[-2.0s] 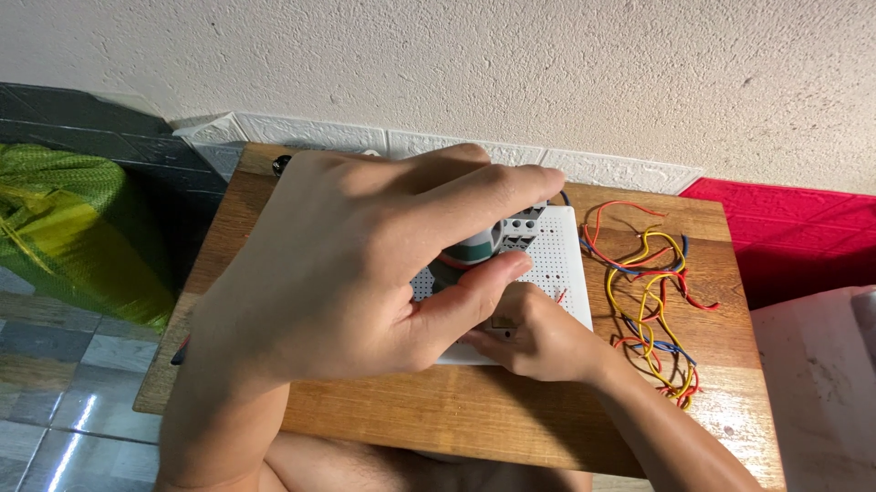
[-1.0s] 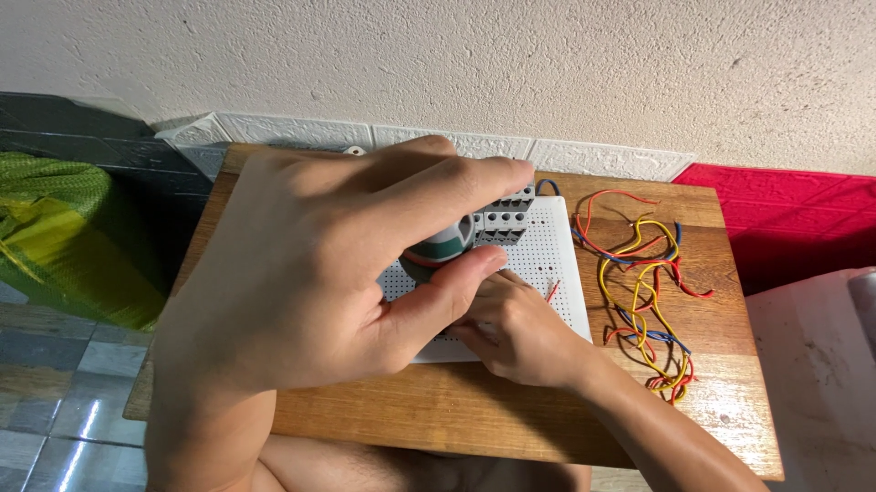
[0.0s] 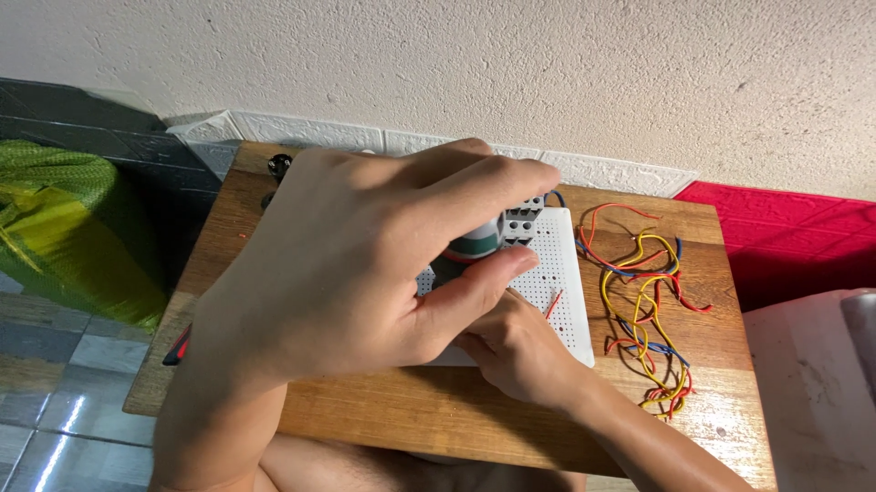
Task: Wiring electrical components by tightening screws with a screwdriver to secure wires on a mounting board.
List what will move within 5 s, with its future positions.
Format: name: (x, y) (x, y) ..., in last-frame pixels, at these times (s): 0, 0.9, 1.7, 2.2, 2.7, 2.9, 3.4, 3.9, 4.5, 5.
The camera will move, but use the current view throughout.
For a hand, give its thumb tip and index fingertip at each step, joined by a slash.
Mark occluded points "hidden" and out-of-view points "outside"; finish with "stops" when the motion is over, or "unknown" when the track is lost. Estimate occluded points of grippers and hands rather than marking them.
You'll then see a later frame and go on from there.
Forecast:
green and red screwdriver: (467, 254) (459, 255) (457, 257) (464, 251) (457, 242) (450, 239) (454, 236) (450, 229) (450, 227) (444, 246)
left hand: (527, 248)/(541, 187) (525, 254)/(528, 190) (513, 259)/(502, 144) (521, 260)/(475, 194) (541, 259)/(455, 184) (541, 265)/(444, 181) (513, 242)/(436, 199) (500, 232)/(443, 191) (534, 255)/(498, 137) (519, 263)/(527, 144)
right hand: (454, 330)/(453, 342) (466, 330)/(470, 337) (467, 335)/(472, 334) (464, 331)/(476, 339) (461, 331)/(450, 336) (460, 340)/(448, 329) (455, 338)/(454, 344) (457, 332)/(453, 341) stops

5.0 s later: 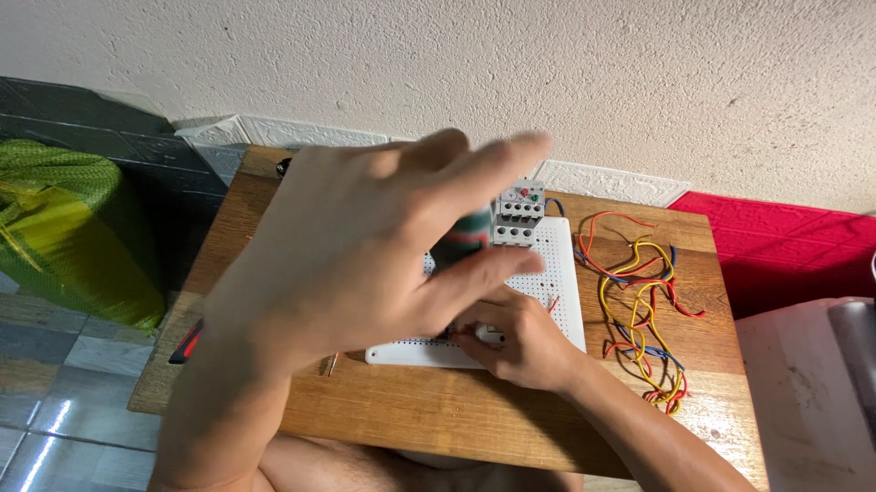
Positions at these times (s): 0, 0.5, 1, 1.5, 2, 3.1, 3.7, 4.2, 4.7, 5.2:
green and red screwdriver: (461, 243) (481, 272) (478, 284) (472, 315) (467, 320) (472, 287) (474, 295) (474, 300) (492, 260) (489, 249)
left hand: (532, 259)/(540, 150) (539, 280)/(565, 175) (531, 294)/(588, 198) (500, 313)/(617, 244) (512, 312)/(615, 267) (497, 295)/(625, 229) (528, 309)/(616, 225) (502, 314)/(624, 242) (534, 272)/(517, 206) (540, 257)/(516, 210)
right hand: (459, 334)/(456, 336) (471, 343)/(468, 330) (464, 336)/(457, 334) (474, 338)/(478, 337) (470, 338)/(458, 316) (472, 339)/(476, 337) (468, 348)/(464, 325) (464, 347)/(454, 321) (463, 335)/(477, 339) (462, 335)/(476, 342)

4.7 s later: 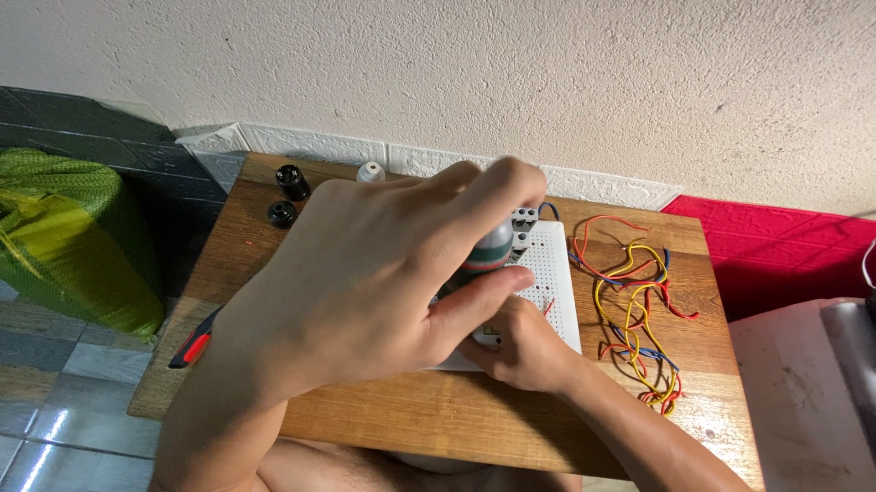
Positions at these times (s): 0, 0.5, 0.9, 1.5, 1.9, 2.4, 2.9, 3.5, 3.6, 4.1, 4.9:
green and red screwdriver: (483, 260) (481, 249) (474, 243) (469, 241) (473, 299) (475, 279) (478, 255) (479, 251) (481, 256) (475, 231) (470, 247)
left hand: (524, 270)/(506, 207) (529, 256)/(505, 211) (527, 250)/(538, 152) (533, 252)/(537, 117) (497, 302)/(619, 253) (513, 282)/(577, 228) (541, 255)/(523, 220) (557, 253)/(492, 214) (546, 254)/(504, 228) (560, 229)/(487, 195) (530, 247)/(498, 234)
right hand: (460, 336)/(474, 341) (459, 336)/(473, 343) (455, 335)/(456, 338) (460, 337)/(458, 336) (460, 336)/(464, 333) (466, 338)/(465, 329) (465, 337)/(470, 336) (460, 336)/(473, 339) (467, 338)/(465, 325) (460, 337)/(463, 341) (456, 337)/(456, 338)

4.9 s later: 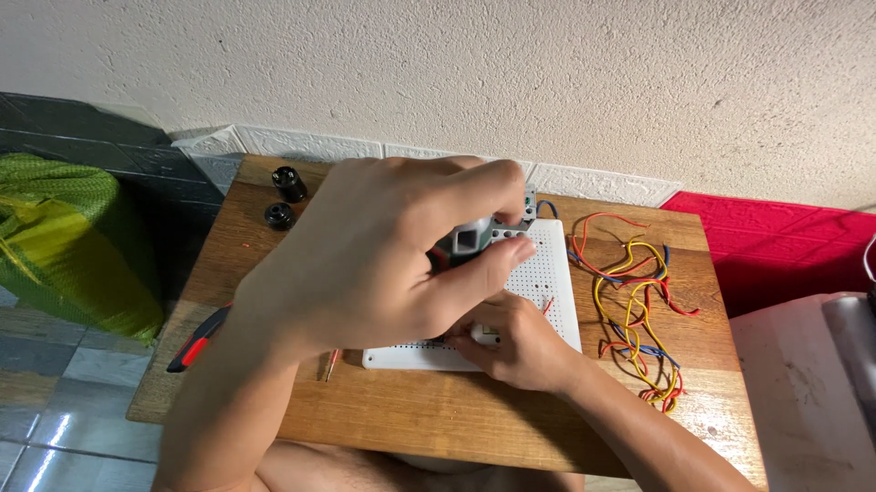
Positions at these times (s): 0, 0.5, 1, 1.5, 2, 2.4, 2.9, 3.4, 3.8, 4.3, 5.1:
green and red screwdriver: (464, 246) (462, 255) (475, 295) (473, 275) (462, 262) (466, 279) (475, 253) (470, 270) (494, 285) (468, 277) (477, 297)
white perforated mounting board with components: (472, 292) (472, 292) (472, 292) (472, 292) (472, 292) (472, 292) (467, 294) (465, 293) (466, 296) (456, 296) (457, 304)
left hand: (524, 245)/(492, 232) (506, 225)/(515, 194) (510, 310)/(576, 263) (518, 277)/(563, 228) (526, 269)/(553, 182) (511, 299)/(574, 229) (534, 259)/(530, 202) (515, 295)/(562, 240) (539, 286)/(551, 238) (517, 299)/(544, 245) (513, 327)/(544, 278)
right hand: (455, 336)/(455, 338) (457, 337)/(454, 334) (464, 336)/(473, 335) (464, 334)/(450, 302) (460, 337)/(477, 340) (465, 337)/(465, 323) (431, 356)/(442, 308) (435, 347)/(451, 311) (445, 335)/(438, 304) (438, 330)/(429, 296) (430, 330)/(423, 298)

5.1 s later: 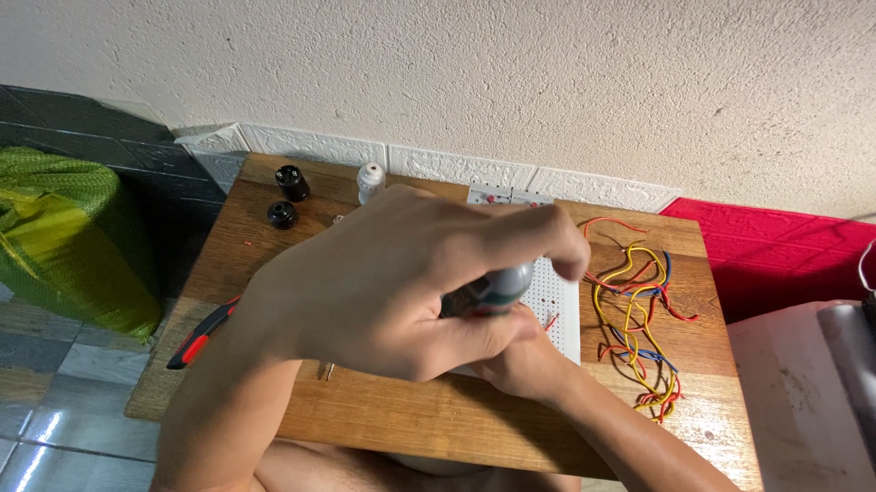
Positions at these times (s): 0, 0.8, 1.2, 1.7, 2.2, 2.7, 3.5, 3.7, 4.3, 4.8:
green and red screwdriver: (487, 294) (490, 273) (485, 243) (502, 275) (498, 275) (511, 252) (500, 243) (500, 243) (487, 249) (397, 243)
left hand: (522, 324)/(554, 275) (528, 315)/(530, 263) (531, 262)/(531, 207) (507, 304)/(542, 260) (526, 314)/(540, 265) (540, 274)/(553, 221) (531, 272)/(545, 195) (531, 271)/(546, 192) (536, 280)/(553, 190) (493, 177)/(442, 19)
right hand: (434, 328)/(427, 297) (431, 340)/(432, 284) (441, 351)/(458, 327) (444, 337)/(437, 292) (440, 346)/(445, 315) (431, 361)/(450, 312) (423, 371)/(447, 268) (426, 372)/(449, 276) (418, 366)/(430, 280) (636, 263)/(634, 245)

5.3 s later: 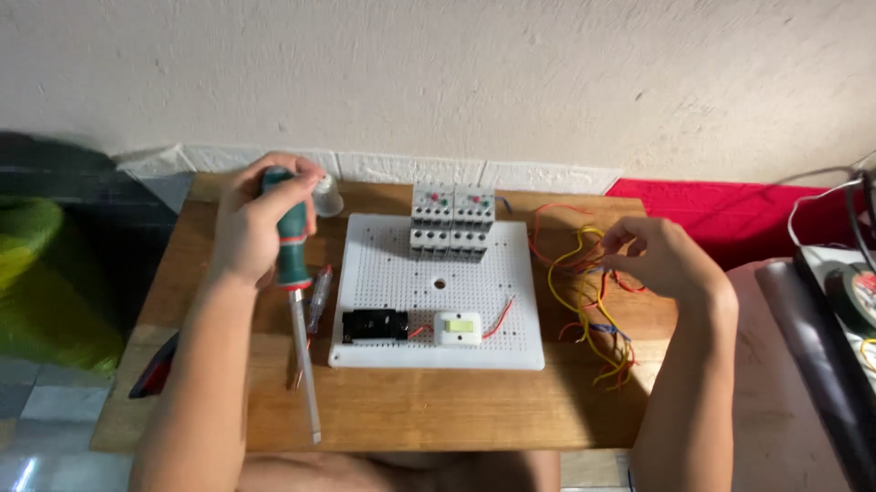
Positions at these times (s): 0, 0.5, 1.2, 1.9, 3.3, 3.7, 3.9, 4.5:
green and red screwdriver: (293, 276) (322, 291) (240, 267) (188, 242) (260, 266) stops
left hand: (315, 182)/(318, 189) (338, 194)/(336, 201) (160, 157)/(196, 140) (67, 182)/(103, 155) (184, 176)/(215, 158) (178, 175)/(212, 158) (174, 175)/(208, 159) (181, 176)/(215, 157)
right hand: (607, 262)/(607, 259) (594, 263)/(592, 260) (573, 248)/(576, 230) (324, 237)/(326, 234) (497, 296)/(487, 288) stops

